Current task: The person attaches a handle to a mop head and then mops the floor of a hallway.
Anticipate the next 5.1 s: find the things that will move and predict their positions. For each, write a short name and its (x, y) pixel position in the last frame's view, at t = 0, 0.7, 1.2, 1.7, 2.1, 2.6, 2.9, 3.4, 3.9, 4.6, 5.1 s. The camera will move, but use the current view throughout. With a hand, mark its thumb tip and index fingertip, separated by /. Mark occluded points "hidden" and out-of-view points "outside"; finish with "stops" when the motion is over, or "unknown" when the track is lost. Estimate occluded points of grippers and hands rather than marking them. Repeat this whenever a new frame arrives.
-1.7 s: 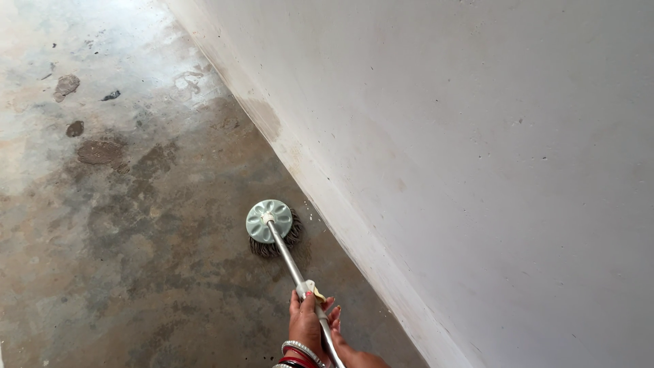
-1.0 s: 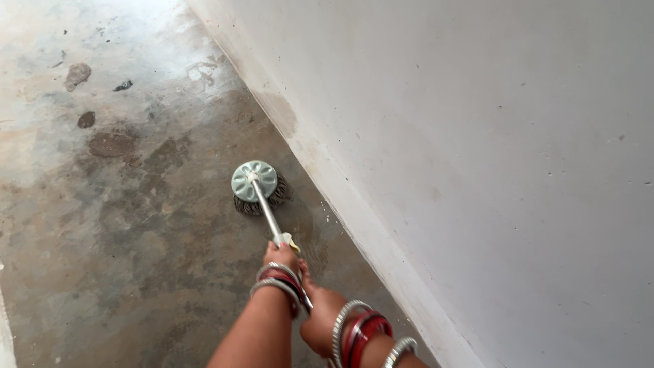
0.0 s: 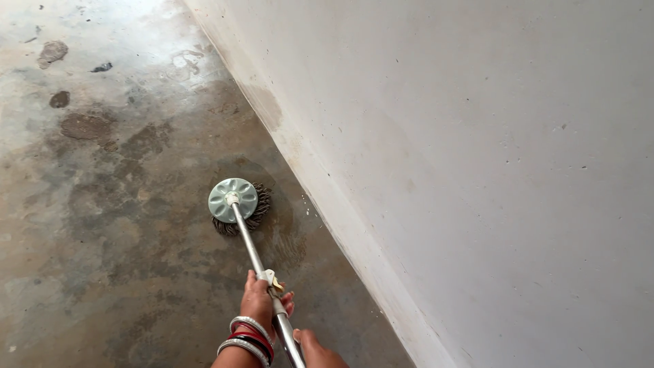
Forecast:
spin mop with metal handle and round green head: (244, 230) (246, 226) (251, 224) (240, 274) (237, 293) (246, 293) (243, 283) (238, 294) (222, 282) (185, 245) (174, 239)
left hand: (263, 281)/(249, 270) (277, 275)/(267, 270) (280, 272)/(263, 261) (267, 319)/(265, 314) (254, 296)/(266, 305) (262, 292)/(270, 296) (260, 294)/(264, 294) (262, 302)/(269, 305) (240, 302)/(244, 303) (196, 267)/(201, 271) (185, 268)/(192, 271)

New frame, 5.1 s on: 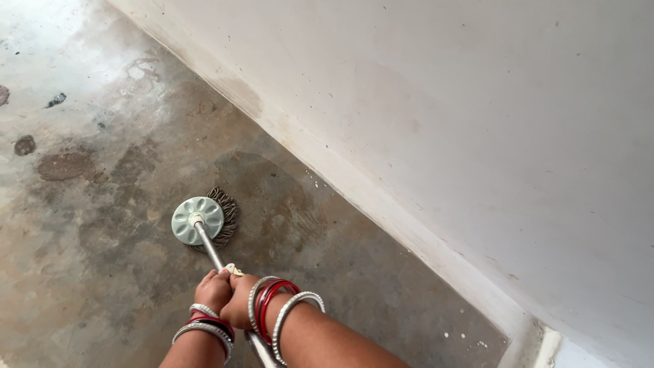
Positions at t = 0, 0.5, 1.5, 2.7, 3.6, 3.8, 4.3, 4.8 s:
spin mop with metal handle and round green head: (208, 246) (229, 281) (211, 257) (209, 304) (185, 290) (188, 308) (199, 364) (160, 358)
left hand: (226, 268)/(232, 269) (252, 310)/(258, 310) (230, 278)/(234, 279) (238, 321)/(245, 322) (210, 309)/(217, 307) (216, 325)/(224, 324) outside/(243, 367) outside/(210, 363)

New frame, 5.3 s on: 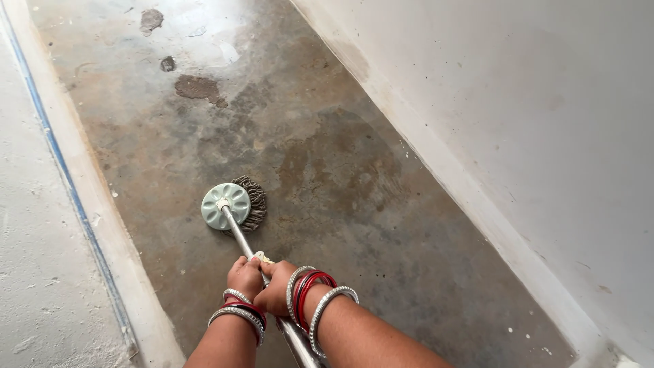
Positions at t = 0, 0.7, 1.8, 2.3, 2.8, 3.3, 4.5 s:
spin mop with metal handle and round green head: (237, 232) (253, 261) (207, 248) (209, 250) (236, 312) (230, 325) (163, 307)
left hand: (255, 258)/(261, 259) (272, 290)/(277, 289) (228, 274)/(235, 273) (229, 275)/(236, 273) (260, 328)/(267, 325) (260, 347)/(265, 343) (199, 324)/(207, 322)
right hand: (256, 311)/(260, 261) (291, 358)/(289, 300) (229, 338)/(232, 282) (229, 343)/(229, 288) outside/(277, 354) outside outside/(187, 356)

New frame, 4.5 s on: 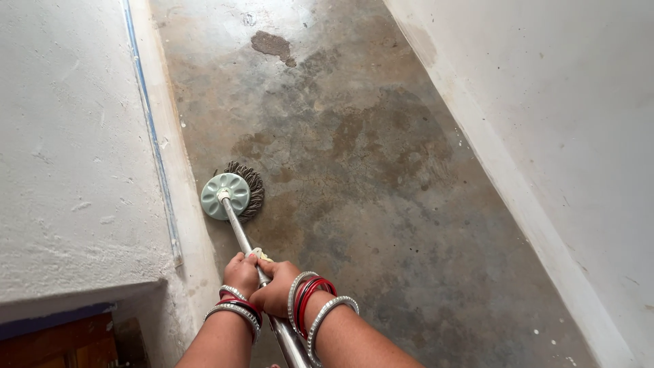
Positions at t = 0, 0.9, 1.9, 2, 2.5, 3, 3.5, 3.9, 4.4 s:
spin mop with metal handle and round green head: (236, 223) (227, 231) (205, 218) (205, 225) (218, 263) (211, 264) (214, 279) (226, 302) (224, 307)
left hand: (252, 254)/(259, 255) (254, 266)/(257, 264) (232, 249)/(238, 254) (234, 257)/(240, 262) (251, 292)/(258, 291) (242, 295)/(247, 297) (238, 310)/(241, 306) (259, 332)/(258, 323) (262, 342)/(258, 330)
right hand: (251, 307)/(258, 260) (252, 317)/(255, 269) (219, 295)/(230, 252) (224, 306)/(231, 262) (251, 358)/(252, 302) (239, 362)/(243, 305) outside/(240, 325) outside/(269, 349) outside/(268, 360)

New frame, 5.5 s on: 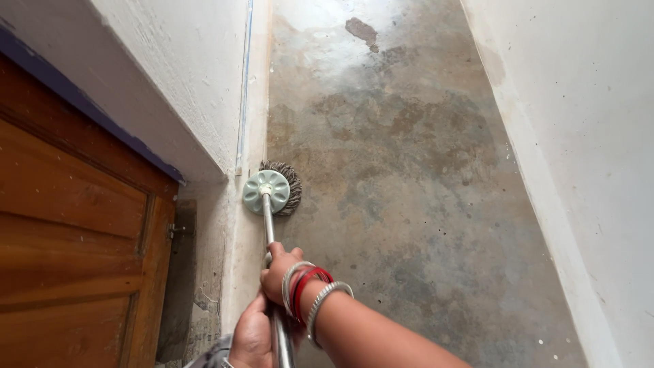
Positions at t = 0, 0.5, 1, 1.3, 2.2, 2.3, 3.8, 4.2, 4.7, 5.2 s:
spin mop with metal handle and round green head: (269, 220) (264, 218) (261, 193) (266, 163) (276, 215) (274, 213) (313, 199) (320, 206) (338, 244) (323, 243)
right hand: (265, 274)/(274, 252) (259, 311)/(274, 267) (259, 266)/(269, 234) (268, 208)/(275, 187) (286, 285)/(290, 256) (287, 276)/(289, 251) (338, 275)/(339, 264) (351, 308)/(350, 276) (367, 347)/(369, 314) (323, 344)/(330, 355)

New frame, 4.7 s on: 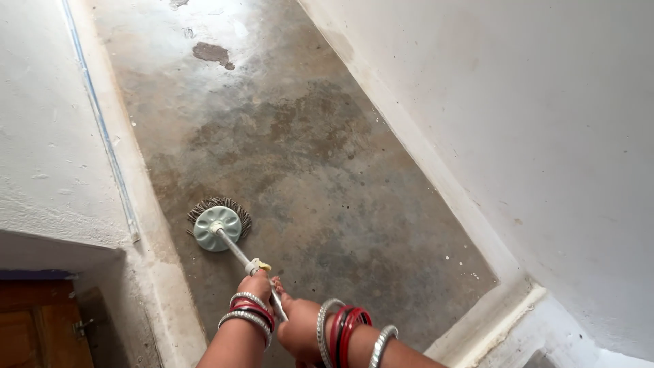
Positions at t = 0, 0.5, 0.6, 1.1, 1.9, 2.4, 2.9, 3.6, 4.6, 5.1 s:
spin mop with metal handle and round green head: (232, 246) (228, 252) (227, 249) (212, 236) (262, 233) (234, 233) (253, 236) (279, 220) (294, 224) (297, 220)
left hand: (261, 266)/(270, 273) (256, 280)/(258, 283) (257, 282)/(259, 283) (242, 268)/(245, 270) (295, 263)/(299, 264) (256, 250)/(263, 255) (280, 266)/(272, 261) (300, 246)/(289, 241) (316, 259)/(302, 251) (318, 256)/(304, 248)
right hand: (284, 327)/(282, 295) (267, 345)/(282, 350) (275, 343)/(280, 321) (256, 325)/(259, 296) (324, 310)/(314, 281) (274, 290)/(272, 264) (301, 305)/(289, 286) (324, 285)/(317, 263) (342, 302)/(338, 272) (347, 299)/(343, 270)

